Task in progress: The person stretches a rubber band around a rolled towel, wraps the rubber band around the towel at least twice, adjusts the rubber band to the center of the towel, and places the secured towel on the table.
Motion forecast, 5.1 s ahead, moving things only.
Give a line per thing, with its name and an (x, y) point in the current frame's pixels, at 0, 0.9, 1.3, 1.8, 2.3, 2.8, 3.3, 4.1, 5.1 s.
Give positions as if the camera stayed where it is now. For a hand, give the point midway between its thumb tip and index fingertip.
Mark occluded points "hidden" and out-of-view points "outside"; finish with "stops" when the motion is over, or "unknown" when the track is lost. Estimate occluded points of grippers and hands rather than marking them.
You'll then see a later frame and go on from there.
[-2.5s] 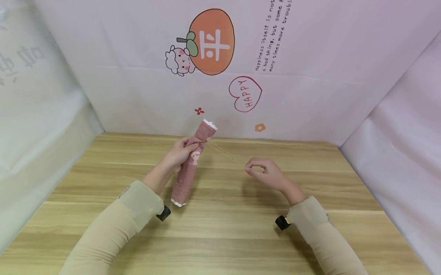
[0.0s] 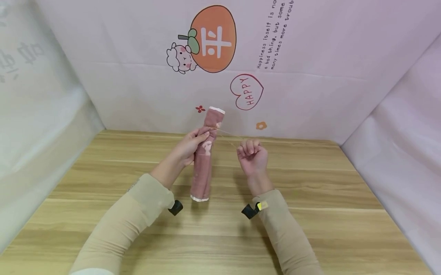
thin yellow rubber band: (226, 136) (232, 138) (230, 134) (228, 140) (225, 142) (222, 148) (223, 149) (226, 149) (223, 140)
left hand: (215, 132) (226, 137) (224, 135) (225, 140) (222, 144) (223, 150) (226, 149) (226, 150) (223, 142)
right hand: (258, 151) (259, 125) (248, 123) (241, 128) (233, 133) (227, 146) (227, 151) (229, 151) (232, 136)

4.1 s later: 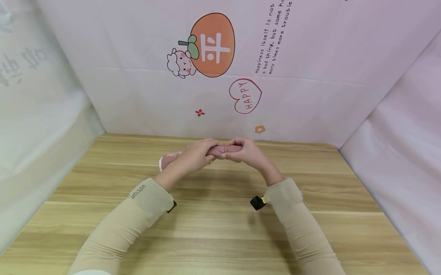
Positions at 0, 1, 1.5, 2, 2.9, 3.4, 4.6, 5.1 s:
rolled pink towel: (201, 157) (204, 157) (206, 157) (208, 159) (217, 167) (219, 169) (235, 173) (234, 174)
thin yellow rubber band: (225, 151) (222, 143) (222, 142) (221, 141) (224, 142) (224, 144) (223, 149) (222, 150)
left hand: (225, 152) (222, 145) (219, 138) (220, 140) (224, 143) (225, 146) (224, 149) (224, 145)
right hand: (228, 153) (231, 139) (227, 145) (226, 146) (231, 141) (230, 142) (231, 146) (229, 150)

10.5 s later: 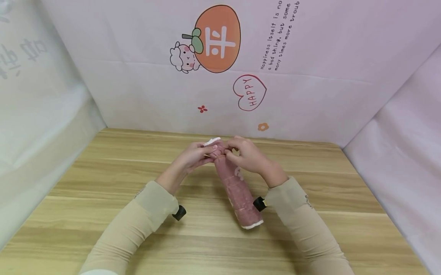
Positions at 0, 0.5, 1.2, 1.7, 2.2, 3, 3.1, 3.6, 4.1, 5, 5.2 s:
rolled pink towel: (232, 183) (233, 185) (233, 187) (232, 186) (233, 187) (231, 181) (232, 181) (229, 178) (227, 175) stops
left hand: (222, 149) (223, 151) (224, 152) (223, 152) (225, 150) (220, 149) (219, 149) (216, 146) (216, 145) (220, 141) (218, 140)
right hand: (229, 153) (231, 154) (233, 161) (231, 159) (233, 158) (233, 161) (233, 162) (232, 165) (227, 168) (225, 163) (225, 163)

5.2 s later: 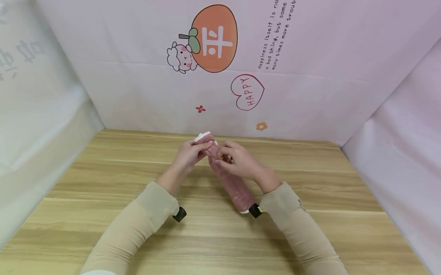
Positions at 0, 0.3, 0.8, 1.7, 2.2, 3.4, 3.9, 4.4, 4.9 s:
left hand: (216, 140) (213, 145) (209, 149) (211, 145) (213, 147) (213, 143) (212, 146) (212, 149) (211, 150)
right hand: (223, 162) (221, 166) (221, 170) (223, 170) (222, 169) (225, 162) (224, 165) (230, 154) (220, 153)

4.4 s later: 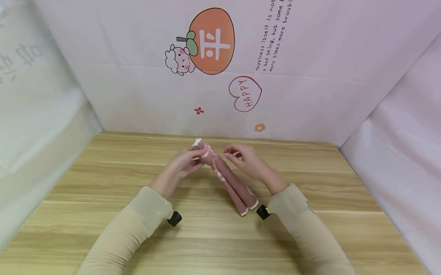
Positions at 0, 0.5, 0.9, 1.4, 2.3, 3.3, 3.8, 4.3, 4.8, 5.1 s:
rolled pink towel: (225, 176) (223, 177) (224, 179) (225, 182) (225, 183) (224, 184) (224, 185) (225, 184) (223, 183) (222, 181)
right hand: (228, 155) (218, 155) (218, 159) (220, 162) (222, 164) (222, 164) (223, 161) (222, 157) (225, 163) (223, 165)

